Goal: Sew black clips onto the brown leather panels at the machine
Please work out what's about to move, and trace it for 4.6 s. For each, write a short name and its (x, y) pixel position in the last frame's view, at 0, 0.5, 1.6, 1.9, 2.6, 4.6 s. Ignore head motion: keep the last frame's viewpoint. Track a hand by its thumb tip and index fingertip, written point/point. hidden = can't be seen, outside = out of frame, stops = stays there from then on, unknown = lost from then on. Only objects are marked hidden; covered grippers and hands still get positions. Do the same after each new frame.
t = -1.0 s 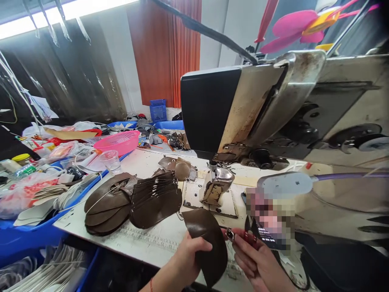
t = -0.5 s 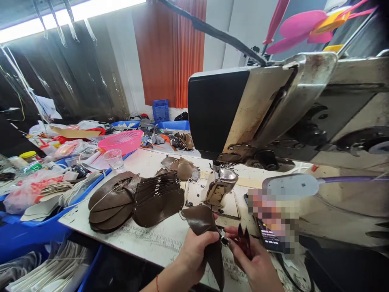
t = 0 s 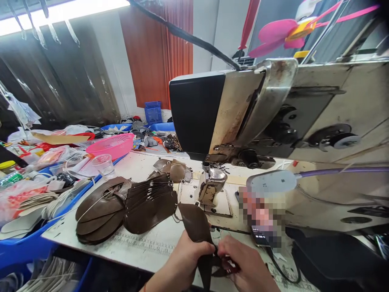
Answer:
brown leather panel: (199, 234) (195, 231) (195, 227) (198, 230) (198, 231) (199, 172)
red-handled thread snips: (227, 266) (248, 236) (245, 239) (245, 239) (244, 238) (231, 189)
black clip with metal buckle: (216, 251) (223, 236) (218, 232) (220, 234) (218, 233) (212, 175)
left hand: (214, 252)/(211, 230) (201, 225)/(203, 222) (203, 225)/(196, 210) (213, 231)/(206, 218) (214, 234)/(209, 219) (211, 167)/(209, 160)
right hand: (228, 257)/(220, 262) (229, 238)/(229, 238) (222, 231)/(226, 240) (222, 233)/(224, 239) (221, 233)/(222, 238) (220, 183)/(215, 177)

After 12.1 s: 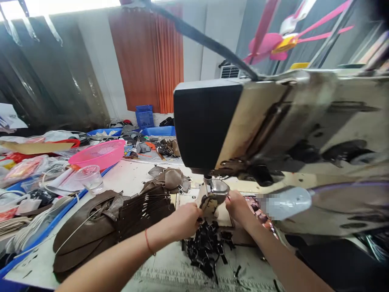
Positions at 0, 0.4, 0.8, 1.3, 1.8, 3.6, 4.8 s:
brown leather panel: hidden hidden hidden hidden hidden (147, 225) outside
red-handled thread snips: hidden hidden (270, 254) (277, 282) (257, 255) hidden (267, 263)
black clip with metal buckle: hidden hidden (238, 246) (226, 255) (225, 272) hidden (233, 262)
pile of black clips: (207, 246) (222, 252) (225, 259) stops
left hand: (197, 222)/(202, 224) (203, 245)/(210, 233) (233, 259)/(236, 233) (234, 267)/(230, 248) (221, 276)/(228, 267) (161, 238)/(157, 213) (217, 267)/(211, 257)

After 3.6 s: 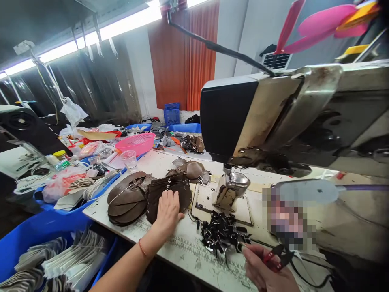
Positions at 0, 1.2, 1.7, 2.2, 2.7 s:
brown leather panel: (170, 200) (210, 255) (213, 253) (211, 237) (216, 218)
red-handled thread snips: hidden (280, 248) (271, 237) (266, 220) (266, 202)
black clip with metal buckle: hidden (244, 240) (239, 238) (236, 223) (234, 206)
left hand: (181, 214)/(178, 193) (227, 232)/(223, 229) (232, 240)/(228, 233) (230, 225)/(227, 218) (230, 205)/(230, 199)

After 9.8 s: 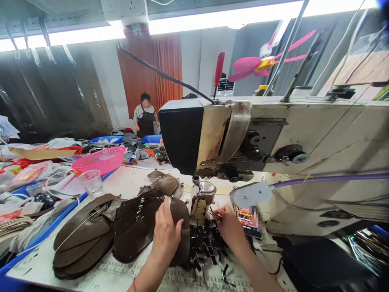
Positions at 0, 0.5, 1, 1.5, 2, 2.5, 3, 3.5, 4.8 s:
brown leather panel: (181, 230) (177, 224) (177, 224) (177, 224) (177, 224) (177, 224) (176, 237) (174, 243) (177, 240)
red-handled thread snips: hidden (237, 250) (236, 259) (235, 269) (235, 259) (228, 263) (227, 259) (228, 259) (227, 244)
black clip with metal buckle: (213, 214) (210, 252) (206, 250) (208, 253) (207, 256) (201, 262) (204, 263) (202, 262) (204, 252)
left hand: (180, 218)/(170, 198) (214, 251)/(211, 248) (204, 244)/(205, 246) (211, 252)/(207, 252) (207, 259)/(206, 257) (192, 257)/(193, 258) (178, 241)/(176, 233) (192, 256)/(198, 254) (199, 252)/(193, 240)
right hand: (219, 218)/(213, 215) (212, 245)/(211, 247) (210, 254)/(206, 244) (210, 259)/(209, 255) (207, 256)/(209, 260) (206, 262)/(211, 270) (205, 257)/(208, 266) (204, 258)/(209, 266) (205, 247)/(210, 254)

